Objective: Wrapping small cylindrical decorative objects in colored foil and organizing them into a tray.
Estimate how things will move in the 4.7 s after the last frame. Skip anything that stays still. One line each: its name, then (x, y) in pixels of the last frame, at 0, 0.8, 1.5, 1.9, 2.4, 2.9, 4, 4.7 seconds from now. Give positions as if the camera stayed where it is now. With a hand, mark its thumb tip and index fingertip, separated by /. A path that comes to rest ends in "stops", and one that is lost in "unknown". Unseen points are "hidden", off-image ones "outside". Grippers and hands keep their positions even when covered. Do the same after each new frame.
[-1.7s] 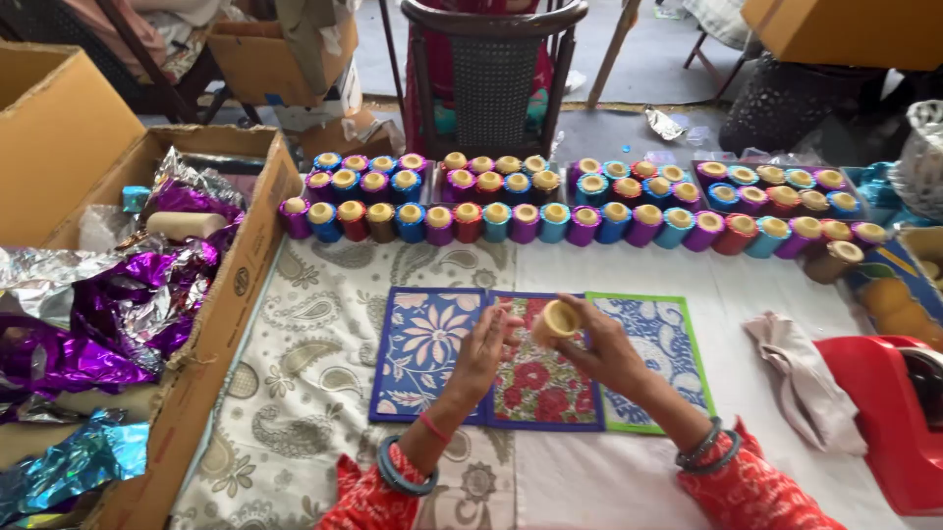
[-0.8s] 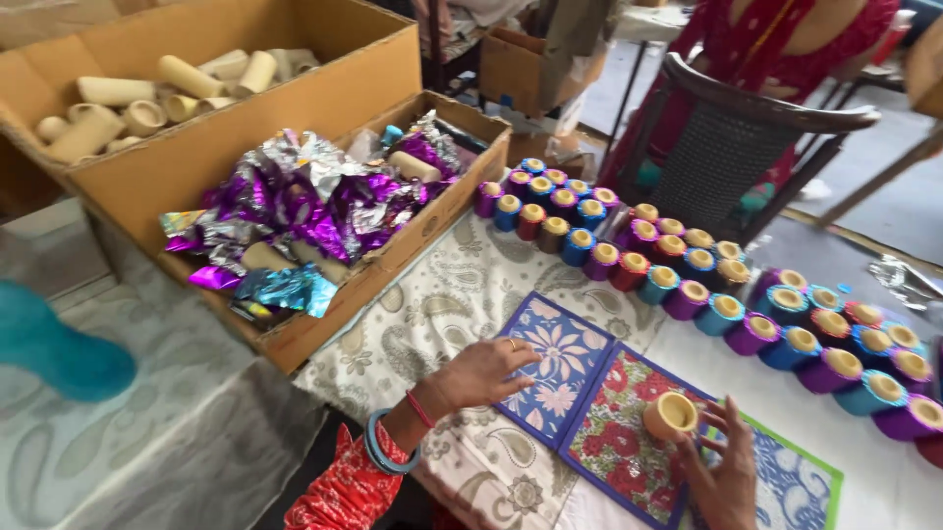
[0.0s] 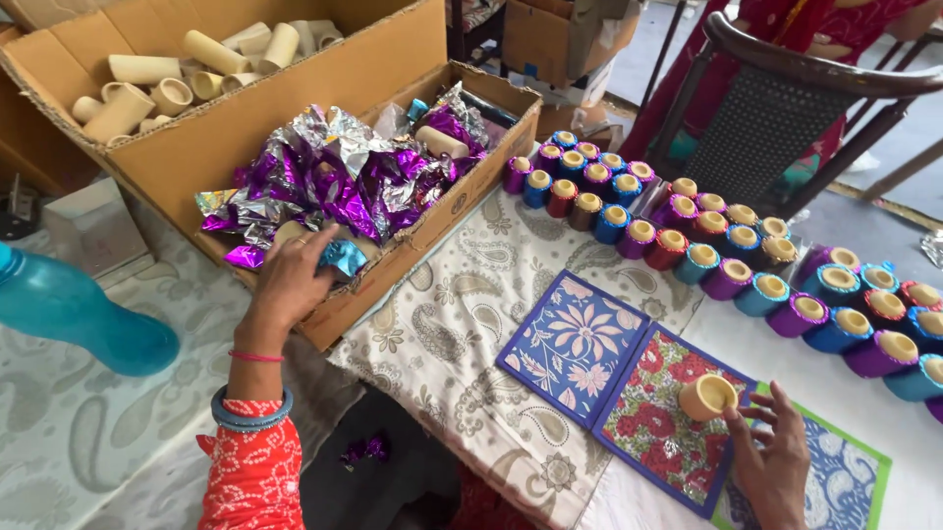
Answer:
crinkled blue and silver foil sheet: (340, 256) (610, 302) (699, 382) (668, 366) (694, 384) (680, 408) (692, 422) (705, 435)
left hand: (326, 272)/(334, 226) (598, 287)/(591, 301) (692, 362)/(695, 355) (650, 308)/(653, 310) (689, 351)/(695, 351) (671, 348)/(674, 351) (721, 396)/(723, 386) (729, 418)/(741, 404)
right hand: (729, 414)/(776, 384) (712, 430)/(759, 400) (716, 421)/(721, 409) (694, 435)/(710, 432) (709, 418)/(724, 388) (749, 417)/(739, 414) (736, 417)/(737, 408) (722, 434)/(730, 421)

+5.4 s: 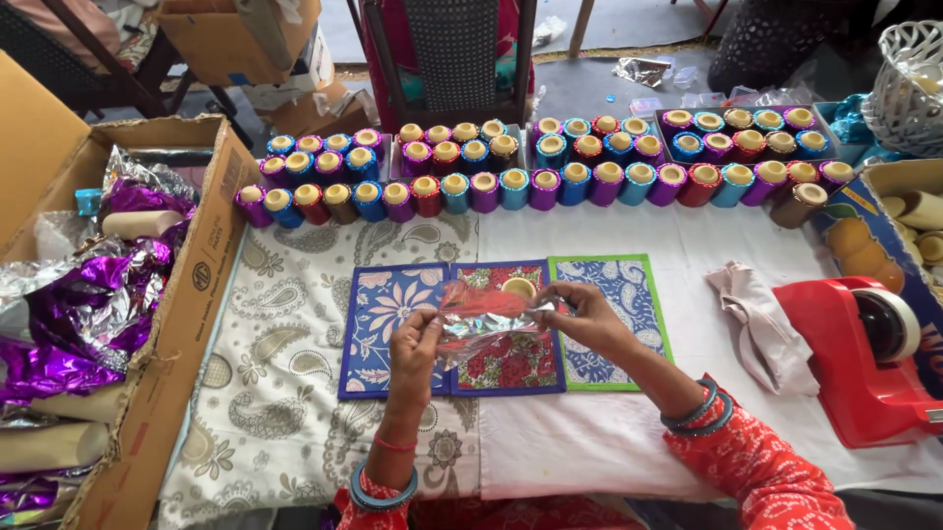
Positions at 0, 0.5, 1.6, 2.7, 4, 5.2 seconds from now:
short cardboard tube: (517, 291) (517, 291) hidden (609, 291) (616, 288) (616, 288)
crinkled blue and silver foil sheet: (483, 319) (470, 331) (479, 330) (507, 312) (507, 331) (506, 333)
left hand: (440, 317)/(449, 317) (415, 331)/(418, 326) (479, 356)/(452, 288) (492, 316)/(475, 295) (470, 325)/(466, 296) (521, 337)/(507, 295)
right hand: (539, 314)/(533, 309) (514, 341)/(509, 312) (493, 333)/(490, 327) (592, 305)/(594, 256) (521, 374)/(505, 364) (533, 319)/(516, 298)

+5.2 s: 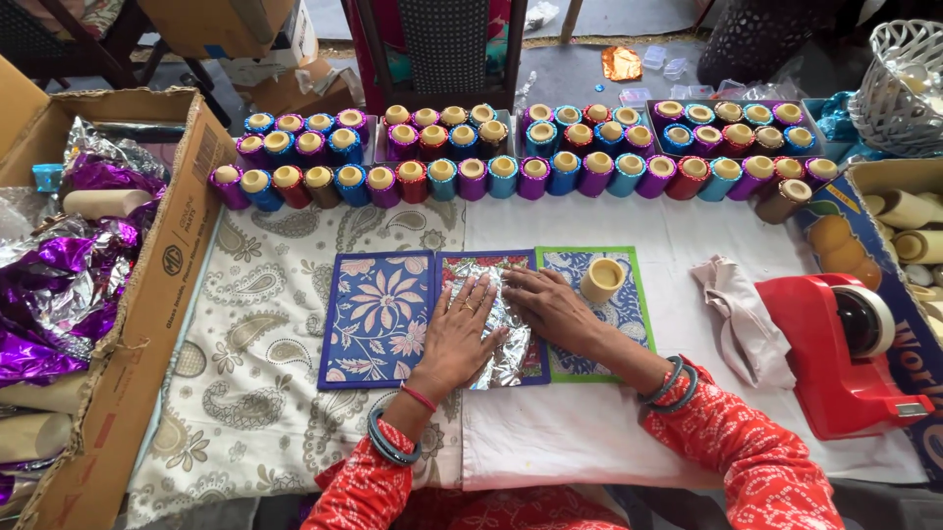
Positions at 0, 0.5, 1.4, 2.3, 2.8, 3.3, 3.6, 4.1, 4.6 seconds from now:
short cardboard tube: (603, 280) (598, 275) (499, 282) (499, 287) (500, 287) (500, 287) (501, 296) (503, 304) (504, 304)
crinkled blue and silver foil sheet: (491, 324) (499, 321) (489, 329) (488, 331) (488, 331) (488, 330) (509, 326) (508, 336) (510, 339)
left hand: (506, 328)/(492, 286) (507, 324)/(490, 281) (458, 289)/(461, 280) (485, 285)/(475, 275) (471, 275)/(464, 256) (474, 271)/(472, 270) (474, 261)/(473, 259) (479, 276)/(478, 263) (490, 284)/(492, 264)
right hand: (518, 311)/(501, 289) (589, 301)/(605, 249) (503, 307)/(502, 259) (525, 272)/(532, 257) (525, 281)/(533, 274) (525, 283)/(533, 278) (517, 270)/(522, 266) (516, 275)/(519, 270) (508, 314)/(500, 263)

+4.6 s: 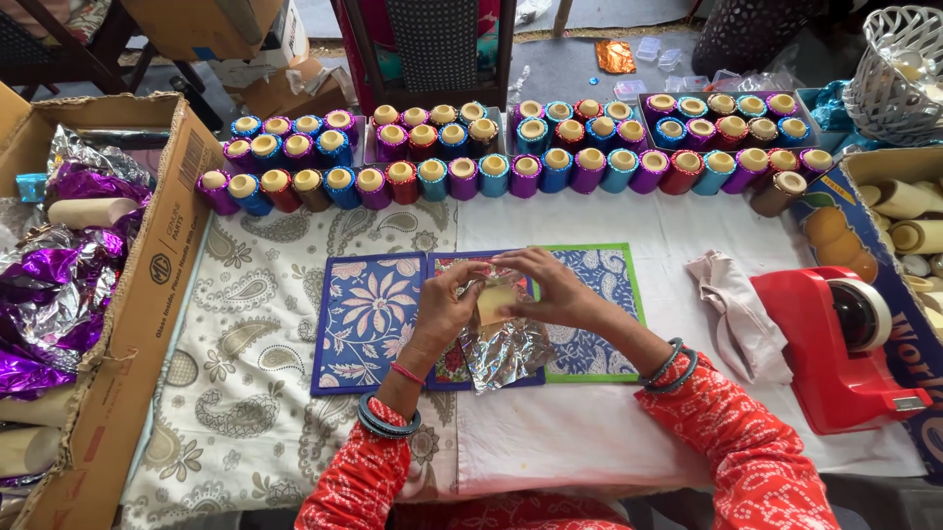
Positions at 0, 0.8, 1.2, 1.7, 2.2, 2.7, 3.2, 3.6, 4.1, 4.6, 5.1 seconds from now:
short cardboard tube: (498, 303) (504, 291) (497, 289) (493, 292) (495, 291) (494, 296) (498, 286) (513, 282) (499, 299) stops
crinkled blue and silver foil sheet: (505, 339) (503, 322) (499, 322) (495, 322) (492, 318) (493, 319) (493, 313) (514, 303) (506, 304) (505, 296) (509, 295)
left hand: (484, 284)/(486, 264) (491, 303)/(494, 283) (468, 292)/(475, 278) (459, 311)/(461, 280) (424, 280)/(426, 277) (231, 502)/(188, 467) (493, 294)/(490, 259) (499, 296)/(496, 290) (477, 279)/(468, 254) (496, 309)/(483, 273) (500, 318)/(489, 280)
right hand: (503, 314)/(493, 263) (503, 301)/(498, 268) (502, 307)/(500, 276) (503, 305)/(500, 278) (503, 304)/(503, 275) (504, 308)/(501, 281) (496, 304)/(504, 279) (507, 296)/(500, 263) (508, 315)/(496, 279) (510, 317)/(502, 289) (506, 312)/(500, 273)

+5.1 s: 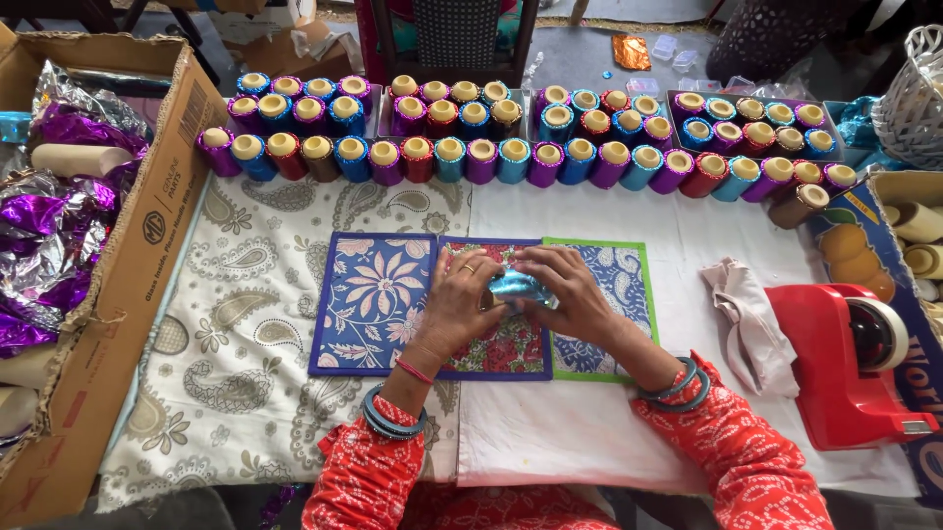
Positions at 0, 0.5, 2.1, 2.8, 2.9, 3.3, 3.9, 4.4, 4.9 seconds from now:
short cardboard tube: (511, 289) (507, 293) (561, 243) (577, 259) (580, 255) (578, 257) (574, 259) (570, 256) (537, 247)
crinkled blue and silver foil sheet: (520, 289) (527, 270) hidden hidden hidden hidden hidden hidden hidden
smooth blue holographic foil sheet: hidden hidden (13, 142) (31, 128) (33, 129) (24, 124) (8, 133) outside (304, 120)
left hand: (509, 311)/(500, 272) (508, 321)/(485, 243) outside (18, 133)/(22, 136) (26, 140)/(29, 146) (14, 123)/(14, 135) outside outside (321, 201)/(333, 167)
right hand: (517, 306)/(514, 266) (549, 257)/(552, 238) (558, 264)/(572, 224) (574, 277)/(588, 239) (577, 274)/(590, 238) (574, 275)/(588, 238) (568, 278)/(585, 237) (566, 278)/(579, 238) (537, 263)/(548, 225)

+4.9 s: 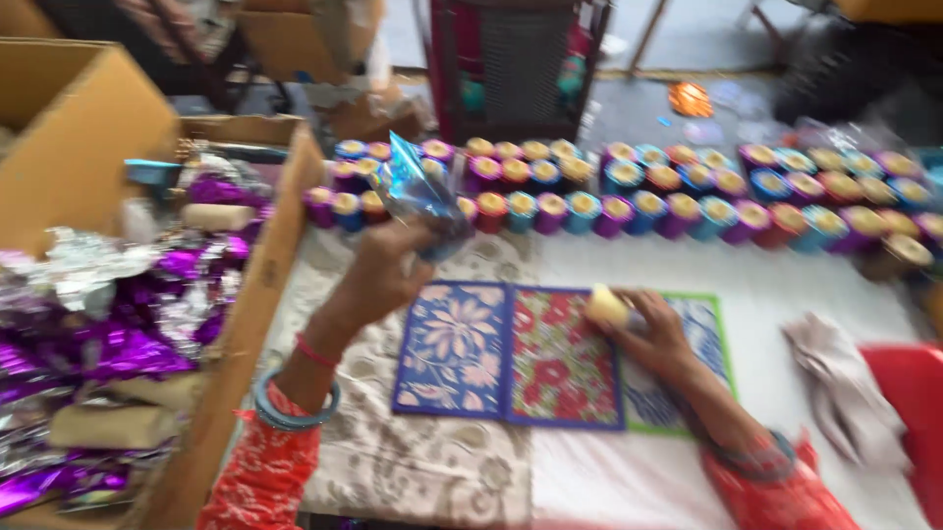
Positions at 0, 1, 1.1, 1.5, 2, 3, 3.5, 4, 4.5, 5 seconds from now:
short cardboard tube: (609, 308) (620, 374) (620, 383) (615, 410) (609, 329) (598, 335) (597, 316) (600, 319) (605, 333) (603, 329)
smooth blue holographic foil sheet: (421, 196) (571, 358) (573, 352) (585, 358) (593, 377) (601, 382) (594, 369) (600, 367) (602, 372) (600, 356)
left hand: (429, 263)/(442, 235) (538, 364)/(530, 349) (544, 347)/(526, 323) (560, 333)/(566, 298) (569, 334)/(561, 294) (589, 356)/(590, 316) (588, 342)/(591, 301) (589, 341)/(600, 309) (598, 351)/(596, 306) (594, 348)/(600, 313)
right hand: (609, 323)/(619, 287) (620, 397)/(617, 357) (620, 405)/(620, 367) (614, 430)/(615, 394) (609, 352)/(611, 311) (612, 314)/(613, 292) (615, 308)/(617, 302) (623, 306)/(616, 302) (617, 343)/(619, 319) (618, 314)/(613, 299)

